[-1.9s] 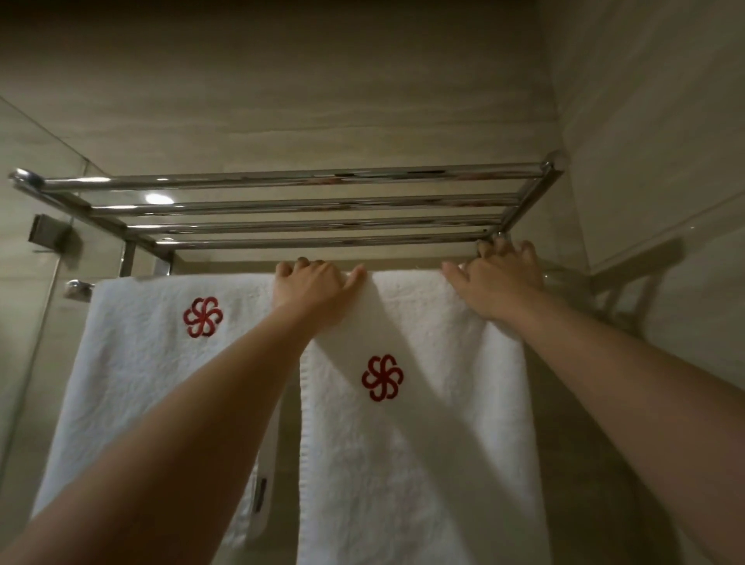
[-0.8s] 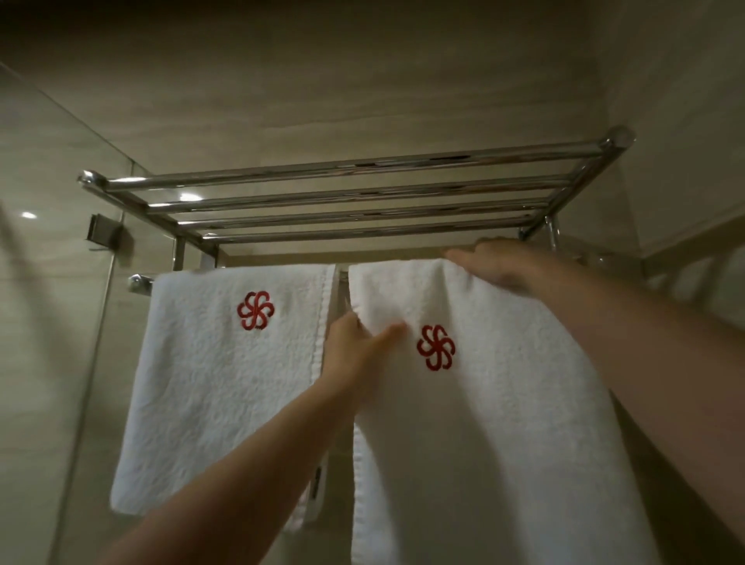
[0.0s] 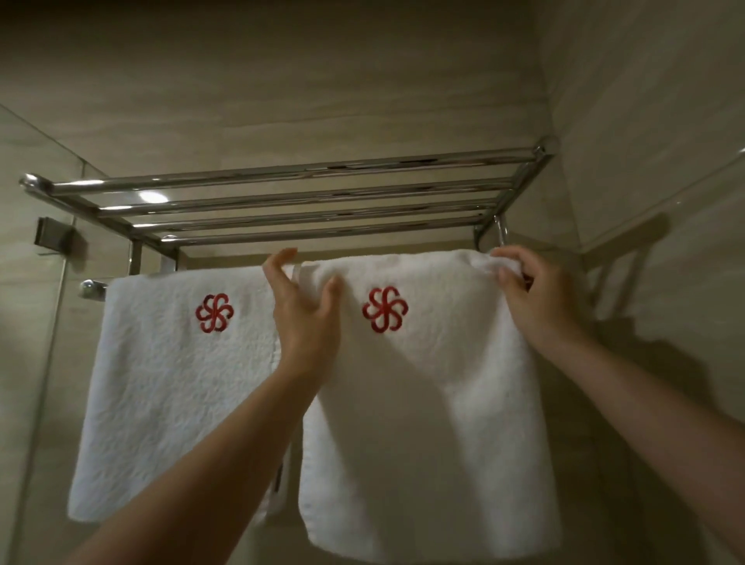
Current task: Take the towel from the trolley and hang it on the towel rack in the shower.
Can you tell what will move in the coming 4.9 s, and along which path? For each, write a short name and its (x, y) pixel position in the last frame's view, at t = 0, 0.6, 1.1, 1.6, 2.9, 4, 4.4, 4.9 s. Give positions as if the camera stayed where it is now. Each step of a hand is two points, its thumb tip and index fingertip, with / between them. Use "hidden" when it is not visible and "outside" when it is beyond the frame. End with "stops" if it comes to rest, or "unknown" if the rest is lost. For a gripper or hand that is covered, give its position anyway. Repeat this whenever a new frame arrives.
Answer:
white hand towel with red flower logo: (425, 396) (402, 369) (433, 379) (425, 377) (425, 377) hidden hidden hidden
left hand: (334, 271)/(298, 246) (337, 259)/(328, 260) (369, 285)/(351, 262) (420, 356)/(422, 328) unknown
right hand: (499, 265)/(489, 251) (431, 242)/(442, 258) (445, 248)/(456, 263) (455, 298)/(448, 278) unknown

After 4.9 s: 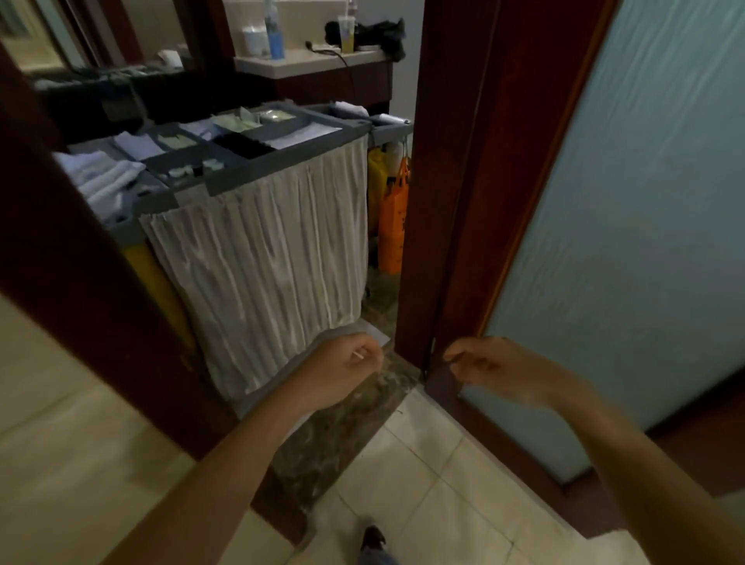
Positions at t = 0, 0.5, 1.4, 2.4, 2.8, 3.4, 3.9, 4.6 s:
folded white waffle-textured towel: (84, 170) (84, 170) (84, 170) (84, 170) (84, 170) (84, 170) (5, 149) outside
left hand: (380, 353)/(386, 355) (362, 215)/(368, 219) (236, 157)/(242, 154) (25, 179)/outside outside outside outside outside
right hand: (450, 366)/(439, 362) (401, 217)/(392, 218) (277, 143)/(270, 147) (76, 145)/(68, 152) (19, 167)/outside outside outside outside

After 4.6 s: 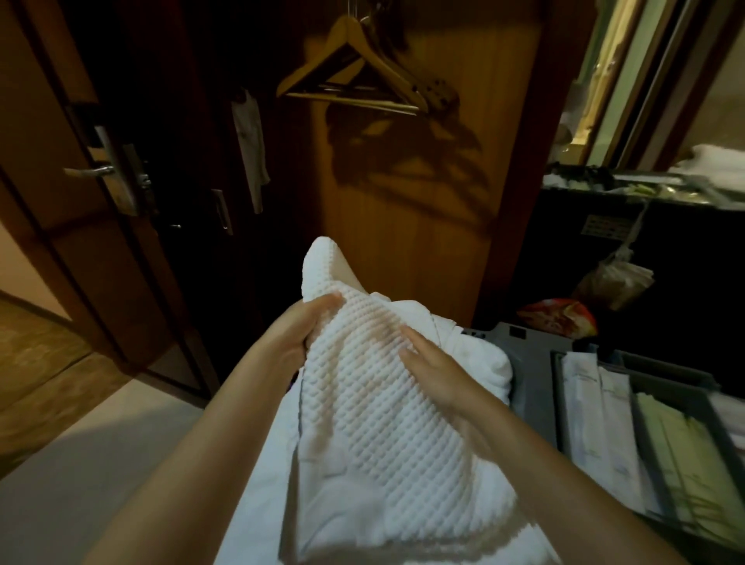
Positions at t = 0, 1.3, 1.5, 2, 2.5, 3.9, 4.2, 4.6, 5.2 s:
folded white waffle-textured towel: (384, 402) (320, 313) (327, 306) (324, 287) (334, 395) hidden hidden hidden hidden
left hand: (347, 296)/(344, 304) (286, 273)/(298, 282) (268, 282)/(282, 293) (247, 280)/(244, 275) (173, 414)/(144, 399) unknown
right hand: (397, 341)/(398, 321) (398, 305)/(375, 316) (399, 280)/(391, 281) (418, 248)/(406, 249) (414, 287)/(394, 286) unknown

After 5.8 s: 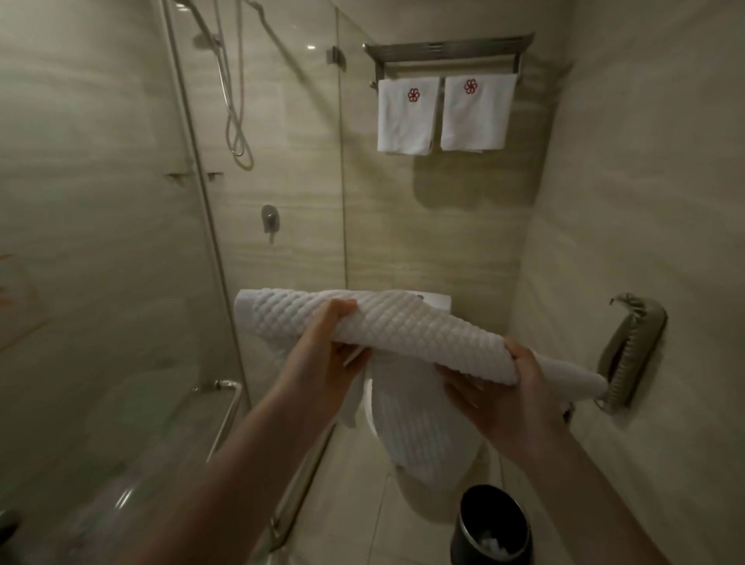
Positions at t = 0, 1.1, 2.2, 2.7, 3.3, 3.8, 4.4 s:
folded white waffle-textured towel: (413, 338) (440, 143) (464, 2) (464, 2) (459, 18) (461, 28) (466, 25)
left hand: (360, 308)/(365, 302) (413, 133)/(412, 134) (445, 5)/outside (451, 30)/(444, 18) (455, 27)/(444, 24) (453, 37)/(444, 22) (455, 33)/(445, 17)
right hand: (495, 339)/(459, 341) (470, 132)/(462, 137) outside (478, 9)/outside (468, 23)/(484, 7) (477, 17)/(494, 13) (485, 3)/(492, 9)

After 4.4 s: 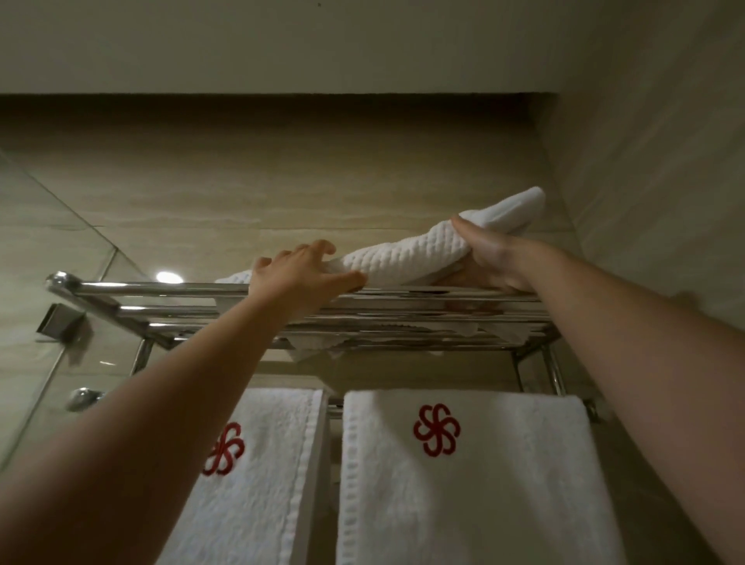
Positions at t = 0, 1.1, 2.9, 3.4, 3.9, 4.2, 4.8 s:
folded white waffle-textured towel: (396, 266) (407, 271) (406, 277) (406, 279) (411, 274) (396, 277) (362, 272)
left hand: (365, 271)/(336, 245) (385, 260)/(364, 247) (398, 267)/(368, 284) (395, 268)/(369, 279) (393, 269)/(366, 276) (341, 282)/(319, 255) (250, 236)/(243, 244)
right hand: (442, 214)/(450, 250) (470, 243)/(497, 261) (388, 370)/(383, 335) unknown

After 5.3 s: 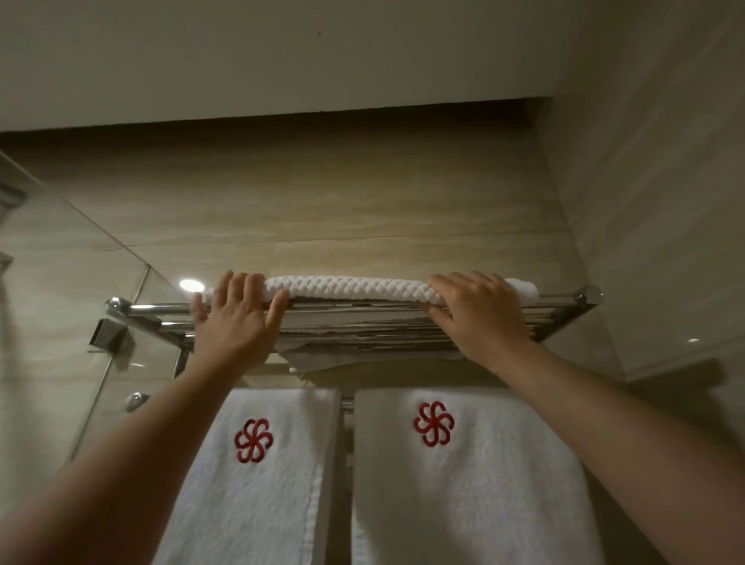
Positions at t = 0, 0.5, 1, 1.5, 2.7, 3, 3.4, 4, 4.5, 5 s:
folded white waffle-textured towel: (367, 291) (364, 296) (291, 276) (291, 276) hidden hidden hidden hidden hidden hidden
left hand: (283, 292)/(265, 283) (289, 335)/(265, 289) (377, 514)/(384, 460) unknown
right hand: (422, 303)/(427, 285) (438, 307)/(434, 277) (612, 483)/(577, 441) unknown

